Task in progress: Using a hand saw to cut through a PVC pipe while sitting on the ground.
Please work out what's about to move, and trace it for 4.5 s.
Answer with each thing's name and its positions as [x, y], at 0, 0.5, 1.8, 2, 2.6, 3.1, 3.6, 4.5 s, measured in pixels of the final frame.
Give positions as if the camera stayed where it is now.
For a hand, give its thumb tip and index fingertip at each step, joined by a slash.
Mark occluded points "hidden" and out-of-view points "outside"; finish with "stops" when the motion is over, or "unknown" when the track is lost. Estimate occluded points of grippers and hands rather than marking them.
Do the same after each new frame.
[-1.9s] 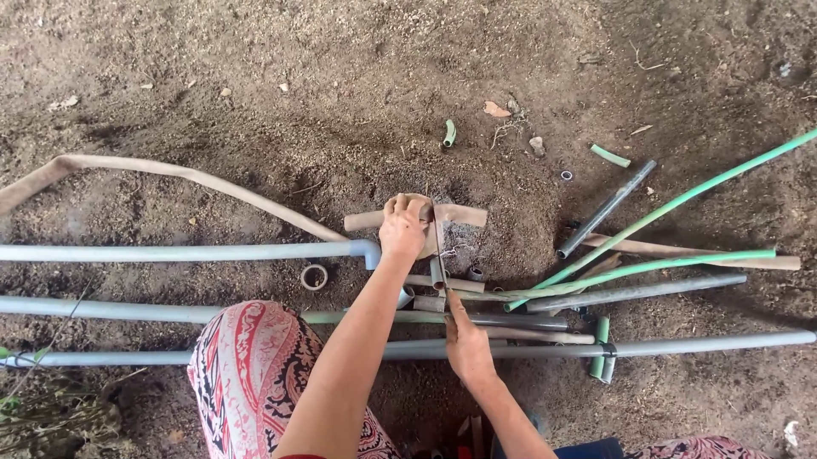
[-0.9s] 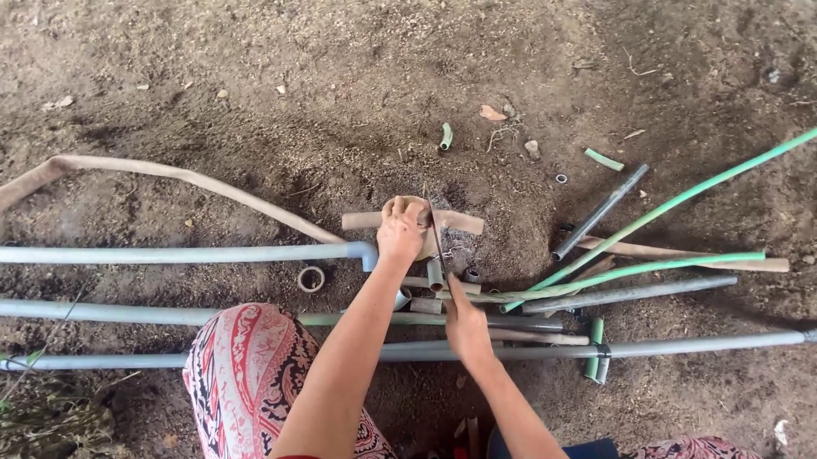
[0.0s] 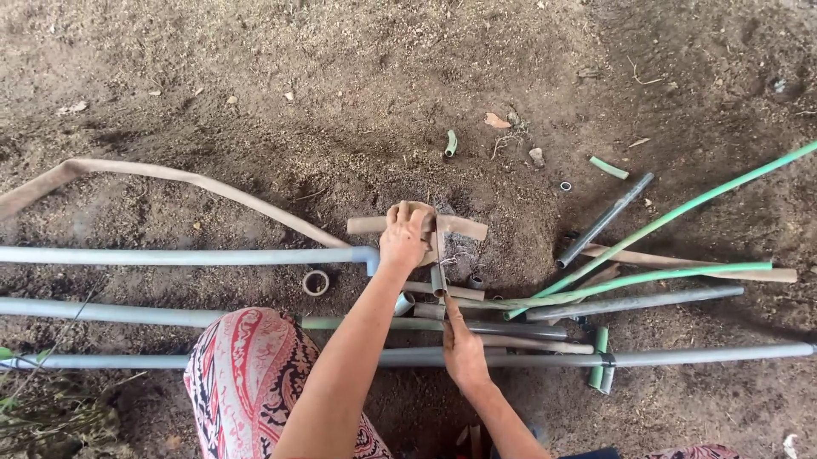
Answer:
left hand: [419, 245]/[425, 212] [422, 235]/[422, 215] [425, 229]/[421, 211] stops

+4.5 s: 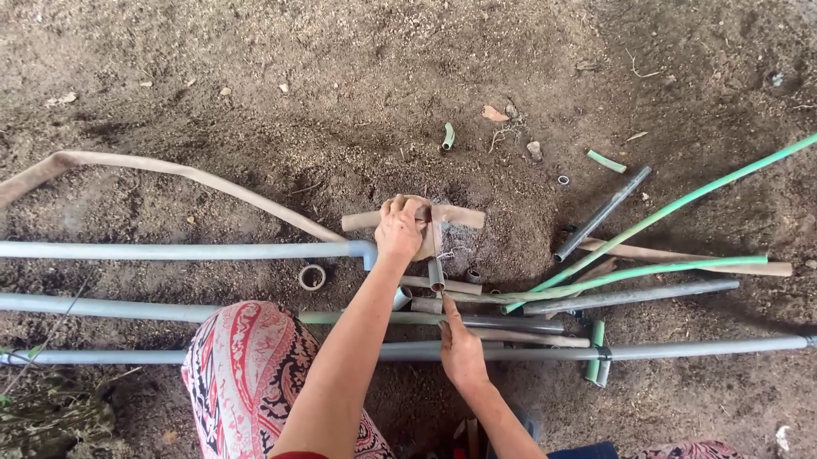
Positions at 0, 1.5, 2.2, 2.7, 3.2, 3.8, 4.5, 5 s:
hand saw blade: [438, 259] [438, 256] [437, 262] [435, 262] [443, 251] [471, 220] [449, 239] [456, 222]
short tan pipe piece: [414, 214] [411, 217] [409, 214] [407, 215] [395, 196] [389, 154] [400, 176] [409, 169]
left hand: [419, 223]/[423, 205] [416, 225]/[417, 207] [416, 223]/[413, 202] [415, 224]/[409, 210] [399, 203]/[385, 189] [389, 164]/[379, 136] [389, 180]/[388, 177] [409, 159]/[400, 165]
right hand: [449, 337]/[449, 297] [450, 332]/[451, 293] [448, 339]/[451, 303] [450, 340]/[452, 301] [461, 334]/[465, 303] [479, 317]/[488, 280] [460, 322]/[468, 289] [463, 319]/[476, 282]

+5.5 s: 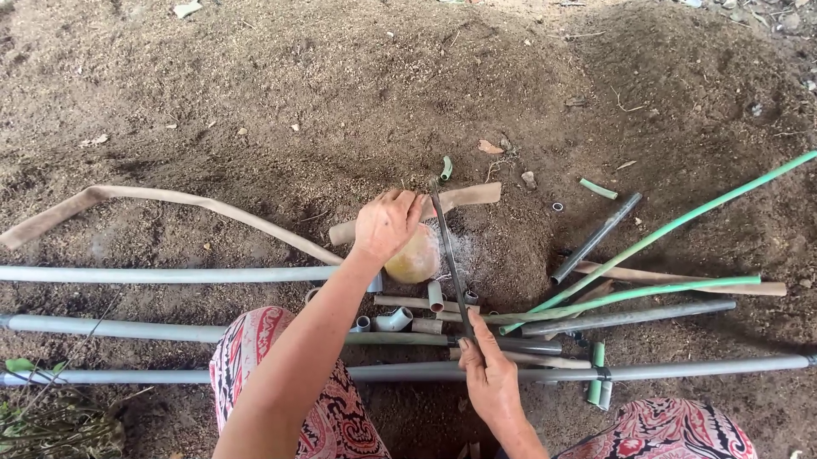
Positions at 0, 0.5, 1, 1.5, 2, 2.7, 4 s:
hand saw blade: [451, 261] [452, 262] [457, 265] [455, 267] [459, 275] [531, 262] [468, 285]
short tan pipe piece: [415, 209] [416, 210] [420, 215] [421, 223] [420, 229] [400, 246] [386, 289]
left hand: [421, 197]/[409, 205] [419, 199]/[411, 204] [431, 202]/[415, 210] [435, 210]/[420, 216] [428, 223]/[419, 223] [404, 231]/[388, 238] [385, 252]/[380, 238]
right hand: [463, 349]/[471, 311] [465, 351]/[474, 315] [470, 348]/[476, 309] [470, 352]/[475, 314] [474, 353]/[478, 314] [534, 351]/[544, 308] [558, 342]/[559, 313]

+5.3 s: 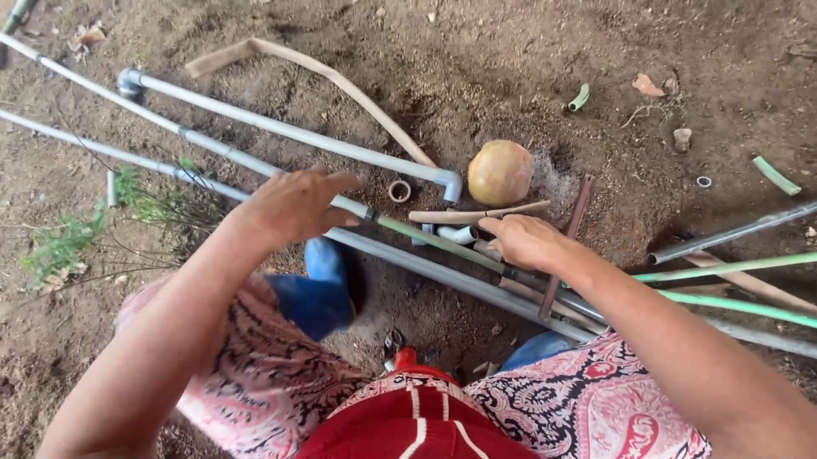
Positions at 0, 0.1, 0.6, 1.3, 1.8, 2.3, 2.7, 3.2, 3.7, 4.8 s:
long light gray PVC pipe: [287, 130] [287, 130] [287, 130] [295, 138] [274, 138] [271, 139] [320, 147] [322, 143] [320, 136] [273, 124]
gray PVC elbow fitting: [449, 182] [449, 182] [444, 178] [438, 173] [431, 186] [443, 173] [490, 183] [494, 163] [487, 146] [453, 127]
left hand: [357, 215]/[354, 188] [360, 192]/[354, 168] [412, 204]/[417, 181] [398, 183]/[399, 166] [391, 174]/[392, 156] [400, 172]/[405, 136] [420, 178]/[415, 169] [421, 176]/[415, 164] [410, 160]/[403, 142] [377, 133]/[371, 128]
right hand: [493, 243]/[481, 225] [487, 245]/[477, 225] [471, 221]/[463, 202] [437, 196]/[436, 168] [430, 196]/[442, 181] [429, 187]/[443, 175] [478, 187]/[475, 175] [486, 186]/[480, 154] [482, 172]/[482, 131] [482, 133]/[458, 122]

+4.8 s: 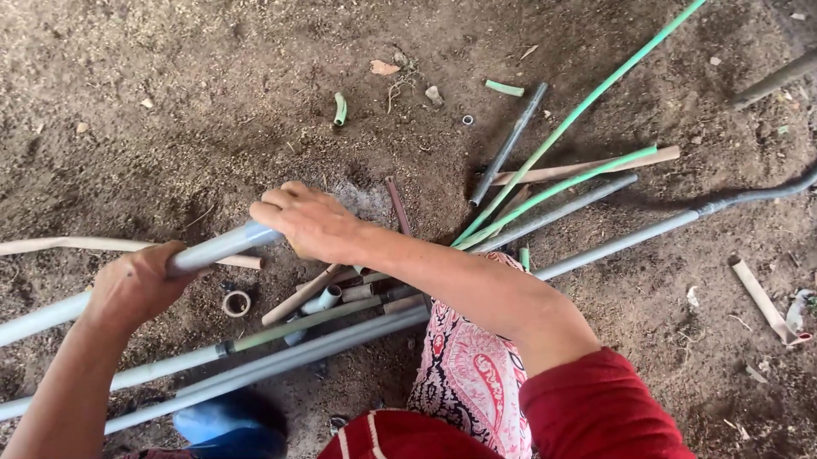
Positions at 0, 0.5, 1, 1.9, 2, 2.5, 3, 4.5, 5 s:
short tan pipe piece: [306, 293] [306, 293] [306, 293] [306, 293] [290, 298] [234, 299] [263, 296] stops
long light gray PVC pipe: [70, 310] [24, 325] [46, 331] [31, 329] [25, 332] [20, 332] [37, 323] [63, 311] [84, 305]
gray PVC elbow fitting: [264, 229] [310, 218] [305, 263] [261, 291] stops
left hand: [195, 273]/[185, 271] [176, 277]/[168, 259] [193, 281]/[185, 269] [177, 283]/[176, 269] [176, 286]/[176, 270] [176, 285]/[174, 270] [183, 284]/[181, 267] [186, 289]/[182, 264] [194, 282]/[179, 279]
right hand: [295, 216]/[266, 224] [279, 242]/[288, 223] [264, 284]/[267, 237] [357, 245]/[361, 242] [348, 242]/[361, 244] [300, 254]/[300, 260] [378, 256]/[383, 258] [341, 209]/[343, 180] [462, 202]/[472, 190]

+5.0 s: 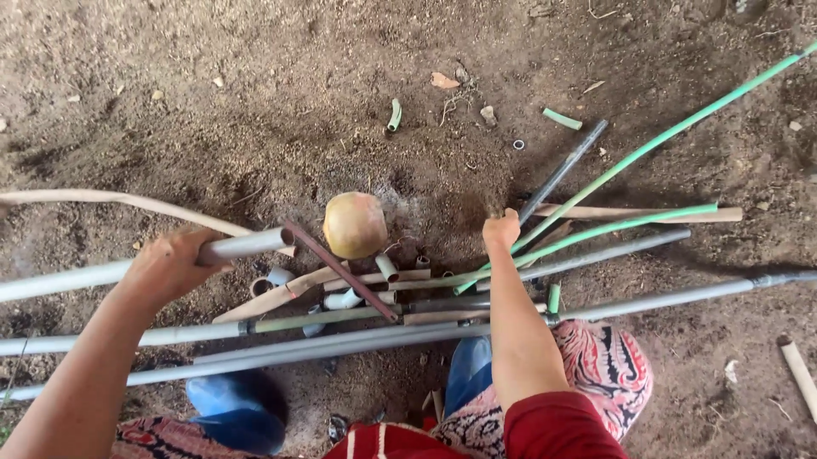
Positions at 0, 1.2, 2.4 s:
short dark gray pipe: [562, 172] [544, 153] [443, 190]
left hand: [225, 264]/[211, 259] [244, 273]/[244, 254] [234, 262]/[221, 256]
right hand: [495, 222]/[508, 212] [503, 183]/[509, 188] [476, 233]/[474, 236]

